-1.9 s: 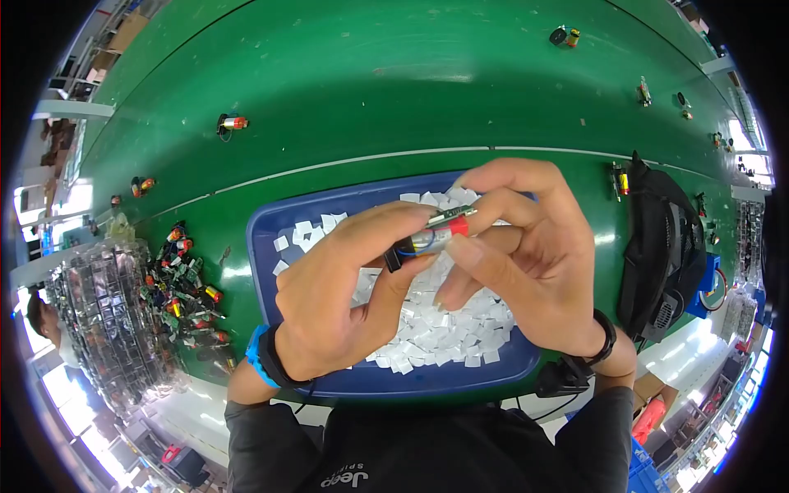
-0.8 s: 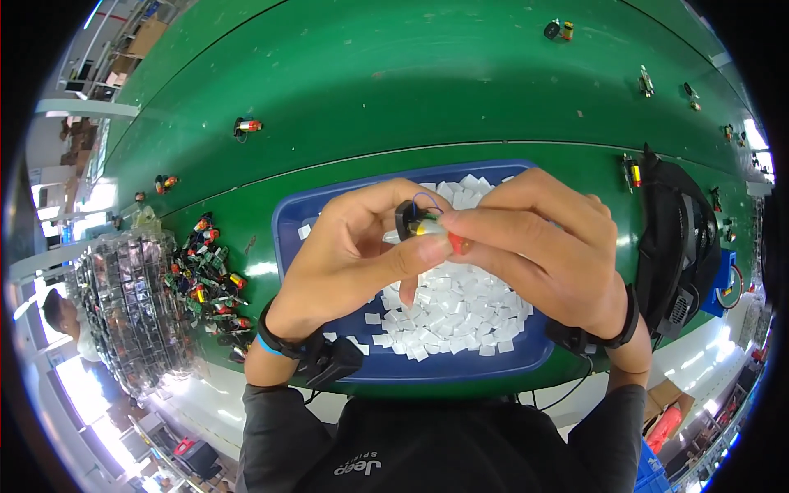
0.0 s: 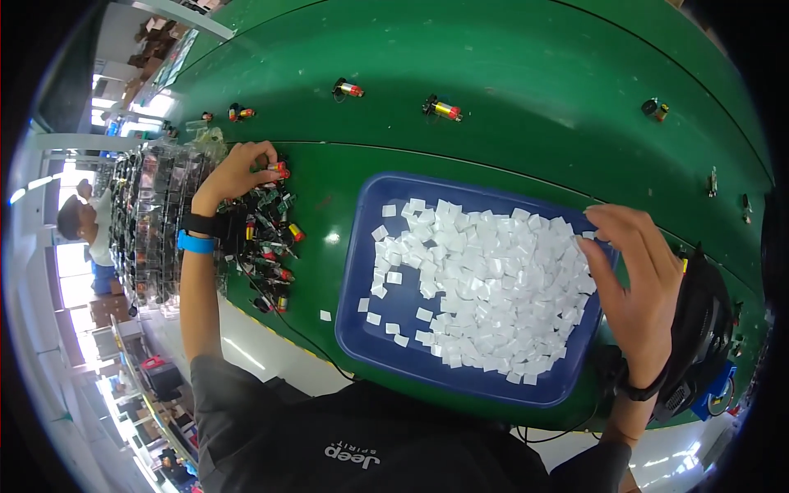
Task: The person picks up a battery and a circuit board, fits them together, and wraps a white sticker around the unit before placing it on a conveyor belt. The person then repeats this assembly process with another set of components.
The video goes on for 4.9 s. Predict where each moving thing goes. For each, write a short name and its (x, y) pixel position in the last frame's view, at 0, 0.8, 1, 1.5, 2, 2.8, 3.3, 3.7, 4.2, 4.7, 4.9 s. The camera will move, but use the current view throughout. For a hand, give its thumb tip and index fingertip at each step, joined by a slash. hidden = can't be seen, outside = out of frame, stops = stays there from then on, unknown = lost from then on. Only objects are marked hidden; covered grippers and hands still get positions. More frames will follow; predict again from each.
battery and circuit board unit: (275, 169) (556, 240) (557, 247) (564, 255) (549, 205) (545, 232) (559, 256) (557, 273) (552, 262) stops
left hand: (274, 175)/(272, 164) (522, 246)/(544, 207) (519, 258)/(551, 230) (508, 251)/(537, 209) (516, 240)/(533, 185) (534, 265)/(534, 228) (526, 265)/(536, 245) (521, 274)/(533, 255) (512, 293)/(536, 238) (529, 264)/(554, 234) (529, 283)/(560, 246)
right hand: (593, 245)/(599, 218) (536, 292)/(568, 218) (550, 267)/(582, 228) (576, 272)/(590, 240) (574, 267)/(596, 237) (566, 261)/(576, 248) (558, 266)/(565, 219) (549, 290)/(565, 251) (559, 295)/(568, 279) (552, 310)/(564, 298) (567, 295)/(576, 284)

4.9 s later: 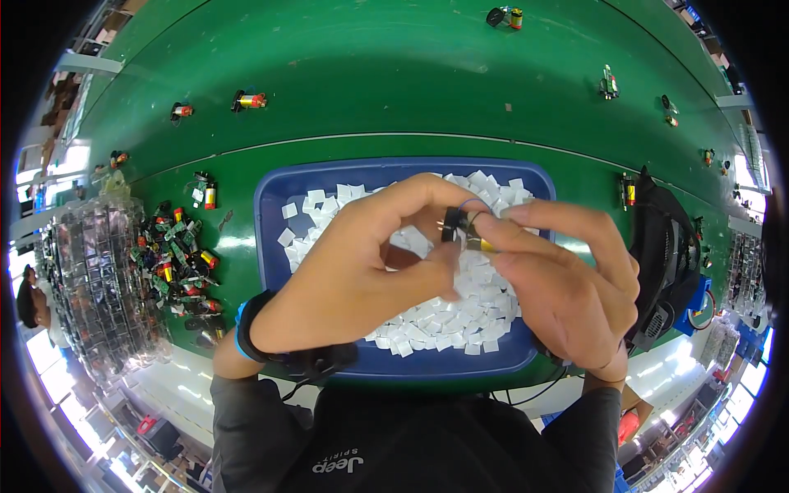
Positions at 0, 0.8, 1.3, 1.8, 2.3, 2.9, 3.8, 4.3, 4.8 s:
battery and circuit board unit: (466, 229) (488, 224) (508, 227) (302, 93) (282, 78) stops
battery and circuit board unit: (206, 191) (206, 191) (206, 191) (203, 192) (202, 192) (508, 181) (473, 203) (483, 187) (480, 221)
left hand: (453, 257)/(481, 206) (463, 249)/(471, 174) (464, 236)/(477, 191) (321, 90)/(311, 82) (191, 181)/(188, 175) (494, 281)/(477, 256) (457, 248)/(449, 221) (440, 241)/(441, 183) (449, 249)/(459, 203)
right hand: (502, 260)/(508, 253) (484, 288)/(513, 246) (499, 239)/(483, 239) (508, 248)/(479, 220) (508, 269)/(491, 249) (514, 253)/(499, 240) (495, 251)/(513, 242) (541, 191)/(546, 179) (508, 242)/(502, 193)

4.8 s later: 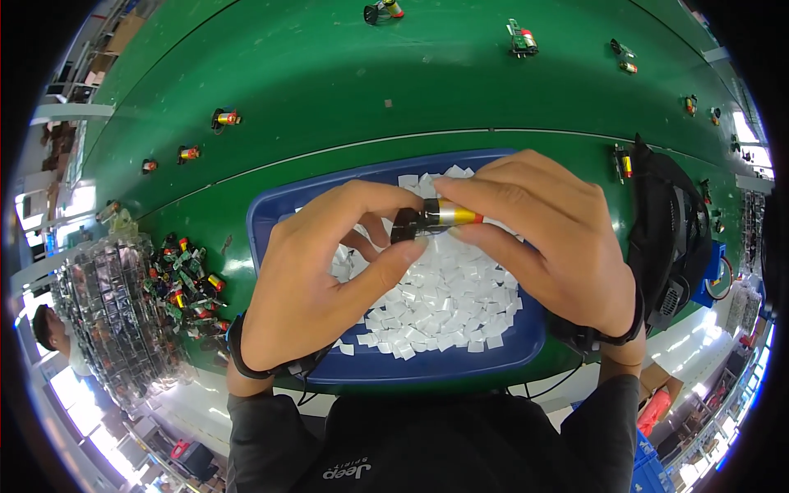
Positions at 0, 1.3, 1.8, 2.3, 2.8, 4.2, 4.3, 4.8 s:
battery and circuit board unit: (436, 217) (413, 265) (398, 257) (395, 259) (403, 270) (317, 82) (265, 108) (265, 108)
battery and circuit board unit: (383, 10) (383, 10) (383, 10) (383, 10) (383, 10) (383, 10) (383, 10) (381, 55)
left hand: (412, 249)/(412, 203) (399, 261)/(426, 251) (402, 258)/(431, 222) (400, 282)/(437, 223) (433, 300)/(446, 232) (331, 111)/(324, 94) (307, 83)/(300, 80) (346, 54)/(354, 77)
right hand: (474, 234)/(452, 185) (470, 257)/(469, 258) (460, 281)/(460, 272) (472, 270)/(464, 265) (474, 268)/(477, 268) (462, 247)/(427, 222) (454, 276)/(422, 243) (486, 223)/(471, 170)

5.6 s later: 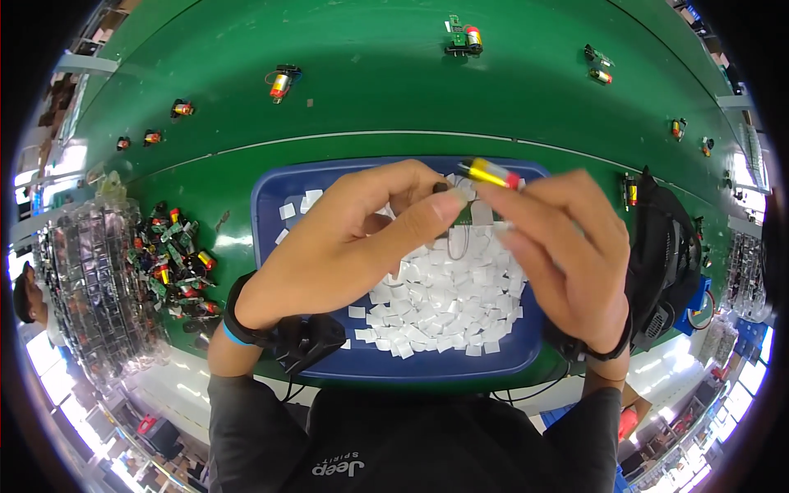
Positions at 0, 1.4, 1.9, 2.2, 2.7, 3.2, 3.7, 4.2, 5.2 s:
battery and circuit board unit: (478, 189) (492, 202) (517, 247) (492, 251) (503, 237) (529, 233) (533, 271) (553, 261) (579, 238)
left hand: (456, 199)/(446, 221) (450, 231)/(452, 202) (462, 260)/(470, 242) (460, 208)/(487, 203) (465, 254)/(497, 208) (503, 267)/(508, 210) (478, 281)/(497, 213) (494, 285)/(514, 215) (551, 254)/(559, 204)
right hand: (504, 232)/(499, 192) (529, 229)/(533, 188) (521, 261)/(528, 220) (511, 280)/(520, 259) (523, 279)/(531, 263) (536, 250)/(552, 234) (521, 292)/(557, 257) (539, 307)/(582, 247) (557, 268)/(564, 240)

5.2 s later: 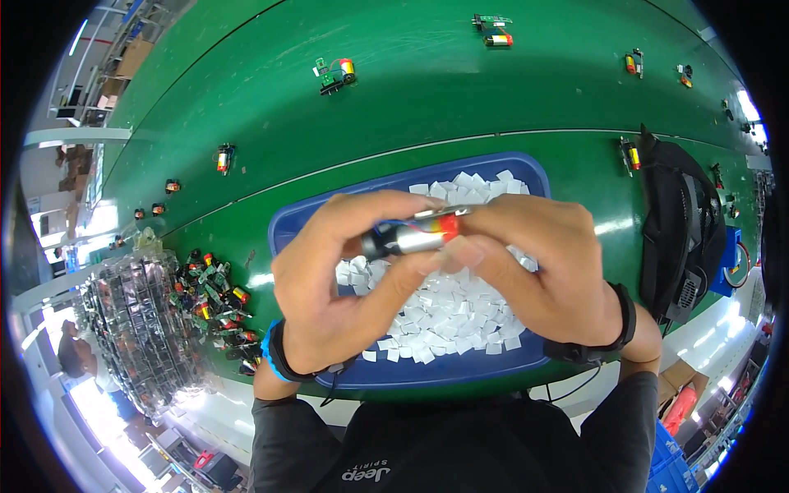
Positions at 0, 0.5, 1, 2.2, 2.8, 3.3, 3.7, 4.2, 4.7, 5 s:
battery and circuit board unit: (413, 233) (551, 183) (656, 151) (492, 92) (275, 148) stops
battery and circuit board unit: (335, 74) (335, 74) (335, 74) (335, 74) (325, 86) (464, 180) (465, 182) (452, 177) (461, 192) (474, 217)
left hand: (438, 249)/(419, 202) (541, 196)/(505, 159) (585, 127)/(572, 137) (471, 91)/(462, 100) (319, 96)/(307, 94) (436, 204)/(454, 168) (442, 219)/(461, 194) (440, 216)/(443, 193) (444, 245)/(425, 203) (454, 265)/(450, 214)
right hand: (447, 262)/(452, 232) (442, 350)/(463, 307) (471, 336)/(478, 293) (479, 280)/(479, 276) (486, 278)/(494, 266) (493, 210)/(499, 183) (506, 218)/(503, 197) (495, 209)/(493, 194) (521, 174)/(509, 144) (498, 225)/(497, 191)

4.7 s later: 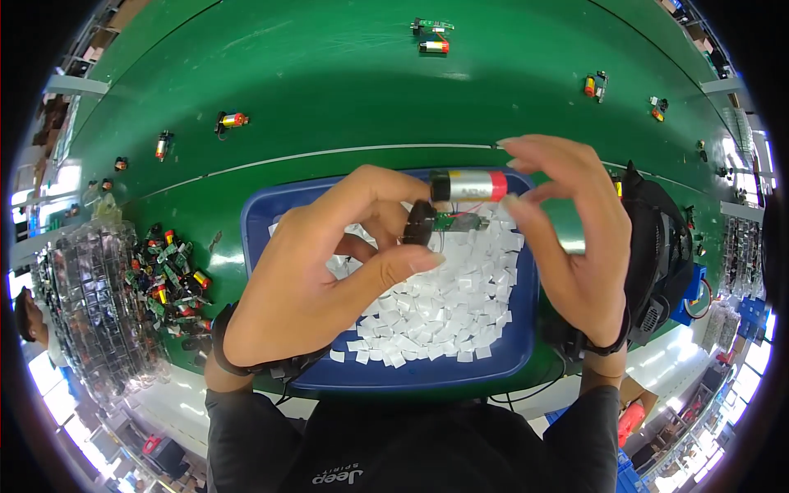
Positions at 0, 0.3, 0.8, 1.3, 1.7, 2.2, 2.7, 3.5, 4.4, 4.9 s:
battery and circuit board unit: (454, 205) (481, 240) (479, 246) (515, 235) (569, 238) (601, 246) (598, 261) (601, 221) (603, 221) (566, 112)
left hand: (424, 265)/(407, 212) (434, 289)/(436, 229) (447, 267)/(455, 216) (466, 269)/(471, 212) (488, 260)/(485, 192) (484, 267)/(507, 210) (478, 261)/(516, 227) (513, 222)/(517, 209) (526, 225)/(515, 228) (357, 30)/(348, 13)
right hand: (523, 193)/(521, 159) (491, 249)/(503, 214) (492, 268)/(500, 262) (501, 266)/(539, 240) (506, 270)/(544, 223) (530, 273)/(563, 212) (536, 276)/(541, 212) (543, 245)/(571, 208) (545, 236)/(559, 232) (581, 304)/(612, 315)

